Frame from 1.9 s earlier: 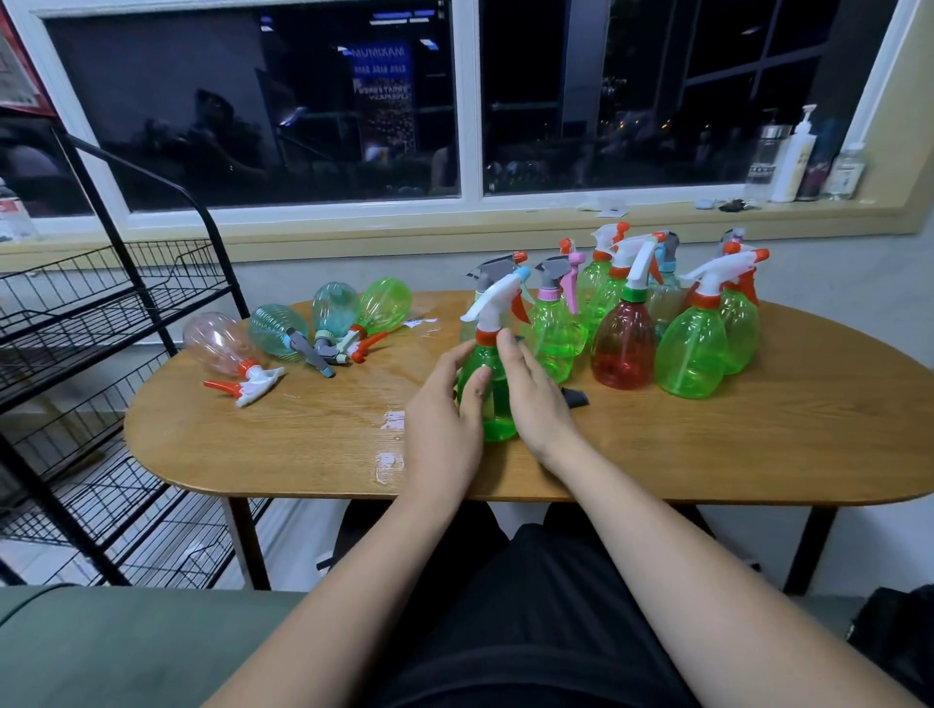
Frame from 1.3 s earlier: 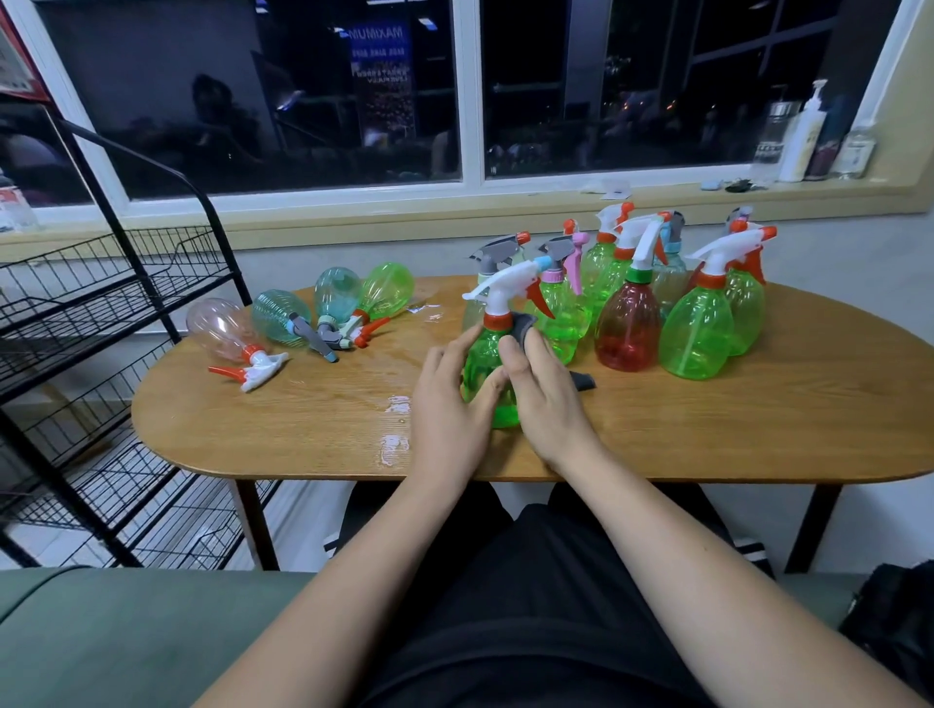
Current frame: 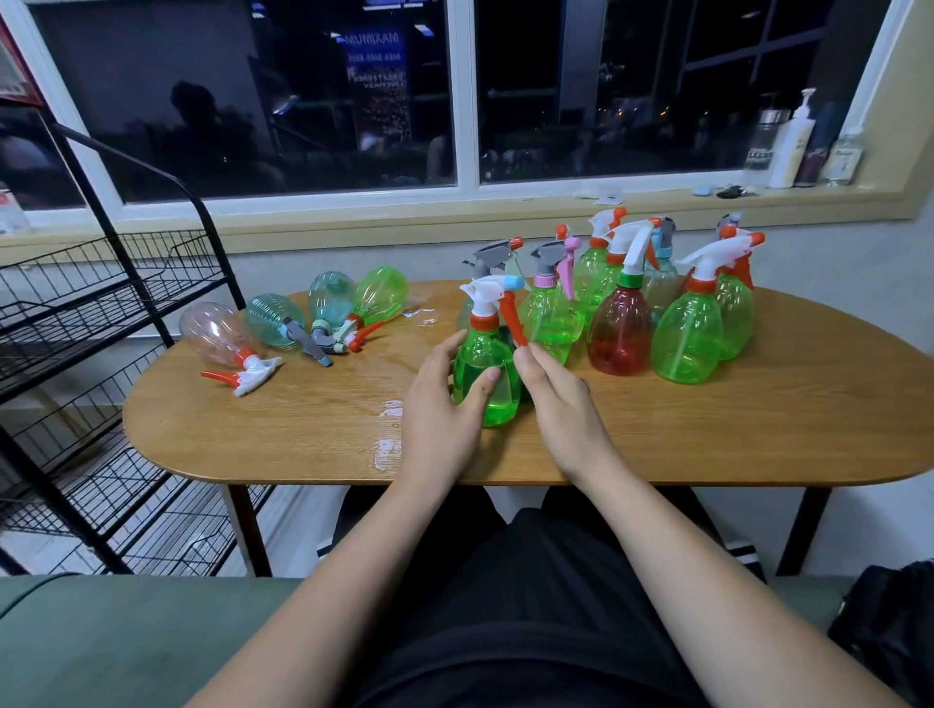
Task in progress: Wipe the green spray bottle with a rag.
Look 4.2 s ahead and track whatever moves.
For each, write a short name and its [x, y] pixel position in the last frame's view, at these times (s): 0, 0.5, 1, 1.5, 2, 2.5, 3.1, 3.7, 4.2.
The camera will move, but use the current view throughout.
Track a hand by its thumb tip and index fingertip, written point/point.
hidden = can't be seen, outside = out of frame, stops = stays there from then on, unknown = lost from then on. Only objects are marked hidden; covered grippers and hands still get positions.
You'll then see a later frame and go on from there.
dark gray rag: [533, 384] [558, 382] [559, 383] [561, 382] [528, 376] stops
left hand: [493, 368]/[465, 332] [498, 374]/[471, 330] [497, 373]/[469, 332] [506, 380]/[481, 337] stops
right hand: [521, 355]/[499, 348] [498, 362]/[508, 339] [506, 363]/[504, 344] [502, 367]/[512, 345] [496, 375]/[509, 335] [508, 372]/[513, 332] stops

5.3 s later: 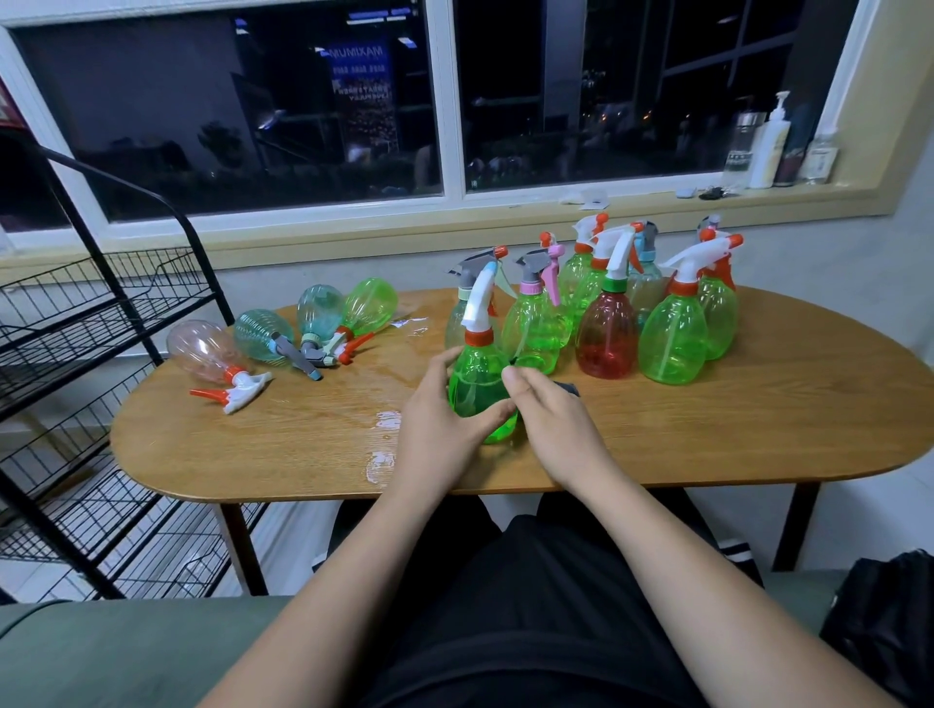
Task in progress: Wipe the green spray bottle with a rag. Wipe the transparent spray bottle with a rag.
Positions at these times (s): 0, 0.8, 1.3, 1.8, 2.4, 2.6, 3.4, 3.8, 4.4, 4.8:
green spray bottle with white head and blue nozzle: [480, 375] [481, 343] [476, 346] [438, 325] [449, 320] stops
dark gray rag: [563, 390] [510, 423] [507, 421] [494, 400] stops
transparent pinkish spray bottle: [210, 356] [210, 356] [210, 356] [210, 356] [210, 356] [210, 356] [206, 352] [218, 374] [367, 398] [393, 409]
left hand: [513, 402]/[468, 350] [520, 363]/[455, 329] [513, 368]/[458, 333] [471, 333]/[418, 307] [474, 341]/[433, 302] [468, 349]/[428, 305] [279, 400]/[254, 387] [293, 415]/[276, 415] [455, 448]/[451, 432] [395, 368]/[376, 350]
right hand: [512, 370]/[500, 374] [538, 356]/[507, 362] [545, 347]/[512, 359] [510, 412]/[500, 385] [507, 414]/[494, 387] [507, 412]/[493, 386] [504, 413]/[491, 389] [504, 414]/[490, 390] [511, 407]/[497, 384] [506, 400]/[489, 377]

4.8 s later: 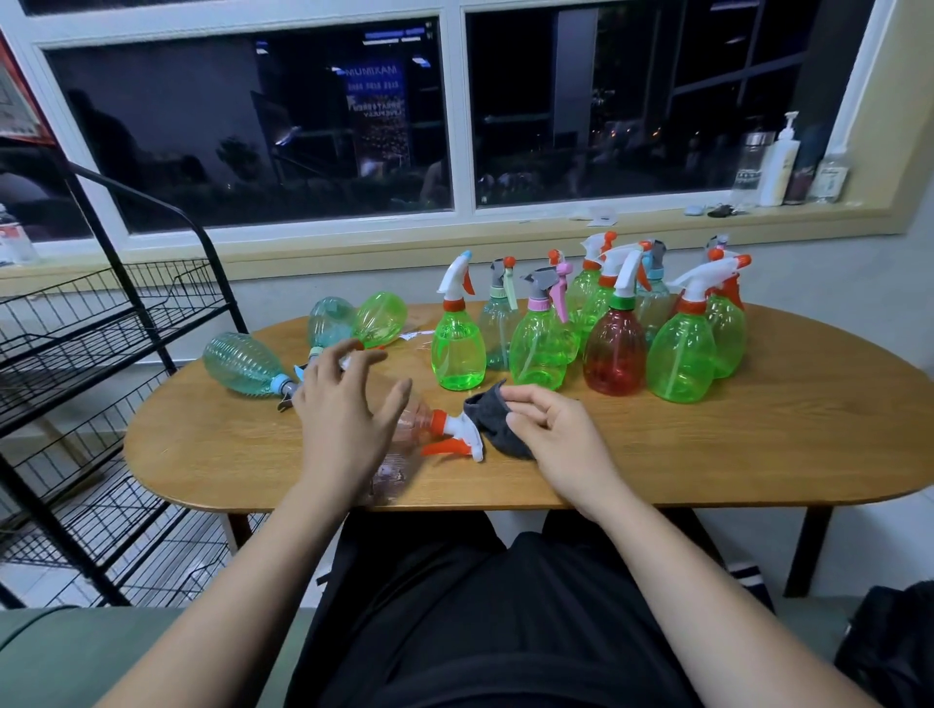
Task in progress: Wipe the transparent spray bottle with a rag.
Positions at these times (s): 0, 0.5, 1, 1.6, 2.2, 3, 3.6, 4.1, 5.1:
dark gray rag: [495, 419] [518, 414] [519, 418] [517, 420] [503, 412] [544, 409] [544, 409] [522, 405] [533, 417]
transparent pinkish spray bottle: [401, 423] [401, 420] [401, 421] [400, 420] [403, 415] [397, 405] [400, 417] stops
left hand: [404, 381]/[386, 364] [424, 396]/[395, 367] [423, 393]/[393, 367] [422, 394]/[392, 369] [419, 395]/[388, 373] [409, 389]/[363, 373] [413, 389]/[381, 370] [413, 394]/[383, 370] [433, 398]/[407, 367]
right hand: [513, 416]/[496, 393] [426, 459]/[443, 398] [451, 476]/[454, 427] [469, 471]/[463, 430] [500, 400]/[498, 391] [444, 428]/[458, 370] [448, 457]/[434, 382] [502, 435]/[472, 423] [456, 410]/[434, 397]

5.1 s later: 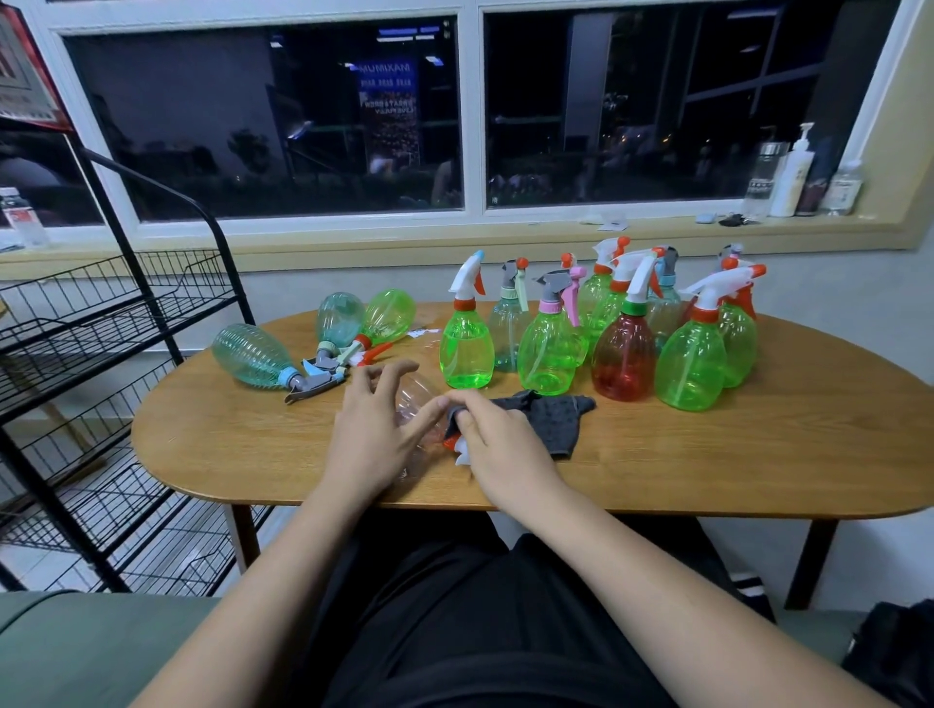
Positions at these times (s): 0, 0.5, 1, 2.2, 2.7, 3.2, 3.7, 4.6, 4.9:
dark gray rag: [543, 419] [539, 421] [537, 413] [532, 405] [527, 407] [516, 380] [518, 385] [531, 419] [525, 444]
transparent pinkish spray bottle: [417, 413] [421, 415] [416, 413] [409, 423] [470, 410] [481, 417] [482, 415] [480, 416] [473, 416]
left hand: [443, 397]/[417, 365] [436, 403]/[413, 367] [437, 403]/[415, 366] [410, 442]/[436, 388] [478, 411]/[457, 366] [488, 415]/[468, 373] [490, 413]/[469, 372] [488, 414]/[470, 369] [487, 412]/[454, 361]
right hand: [465, 410]/[443, 396] [464, 471]/[472, 415] [438, 433]/[451, 396] [535, 415]/[521, 421] [539, 381]/[517, 392] [523, 354]/[500, 360] [529, 349]/[501, 348] [535, 351]/[508, 347] [520, 405]/[502, 402]

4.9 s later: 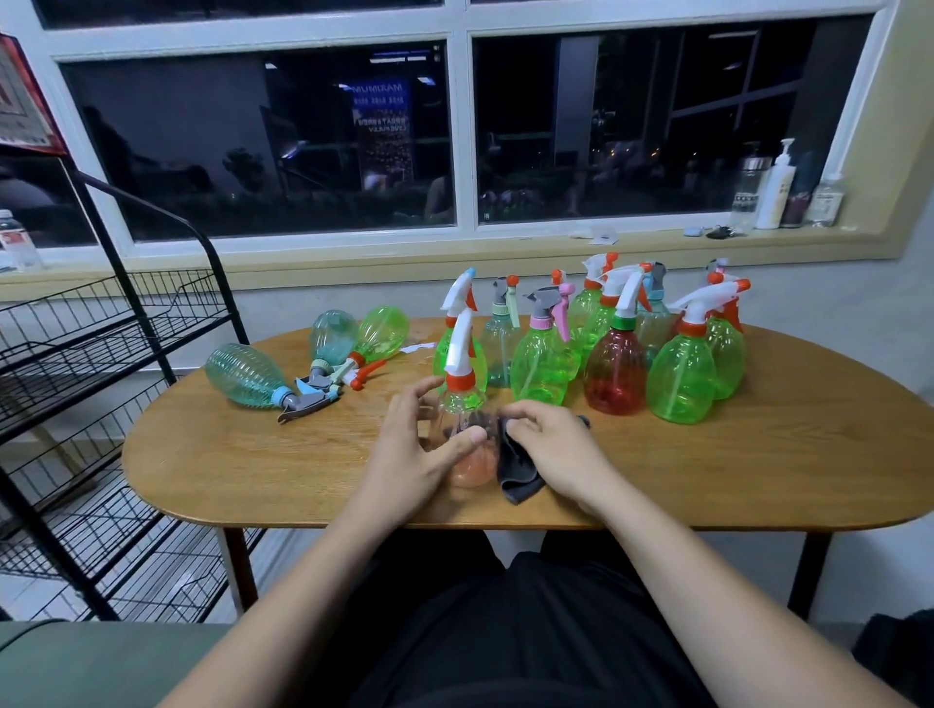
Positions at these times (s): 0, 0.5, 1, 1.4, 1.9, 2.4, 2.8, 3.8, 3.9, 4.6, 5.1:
dark gray rag: [518, 461] [525, 434] [514, 460] [515, 448] [515, 461] [512, 469] [515, 472] [534, 448] [542, 442] [518, 467] [516, 468]
right hand: [513, 421]/[495, 419] [534, 379]/[520, 379] [506, 405]/[495, 377] [501, 382]/[475, 386] [489, 376]/[471, 389] [486, 388]/[483, 368] [484, 396]/[471, 413] [464, 409]/[473, 370] [466, 419]/[463, 401] [479, 406]/[465, 390] [476, 398]/[472, 374]

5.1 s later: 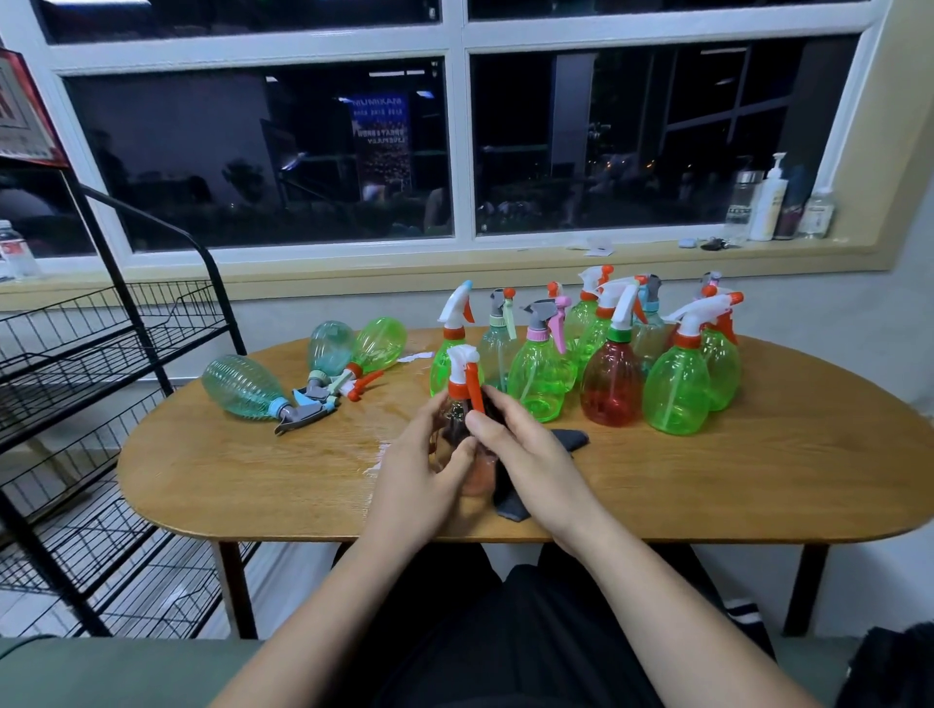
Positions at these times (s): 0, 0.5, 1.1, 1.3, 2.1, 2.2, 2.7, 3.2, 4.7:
left hand: [473, 438]/[456, 387] [486, 446]/[454, 386] [492, 451]/[457, 388] [490, 449]/[449, 387] [482, 451]/[444, 391] [478, 453]/[451, 397] [495, 460]/[458, 398] [483, 449]/[453, 398] [479, 447]/[448, 395]
right hand: [472, 411]/[468, 386] [484, 403]/[479, 382] [499, 406]/[472, 413] [502, 393]/[473, 405] [499, 415]/[473, 430] [502, 405]/[473, 421] [507, 398]/[473, 415] [492, 404]/[481, 395] [481, 433]/[484, 394]

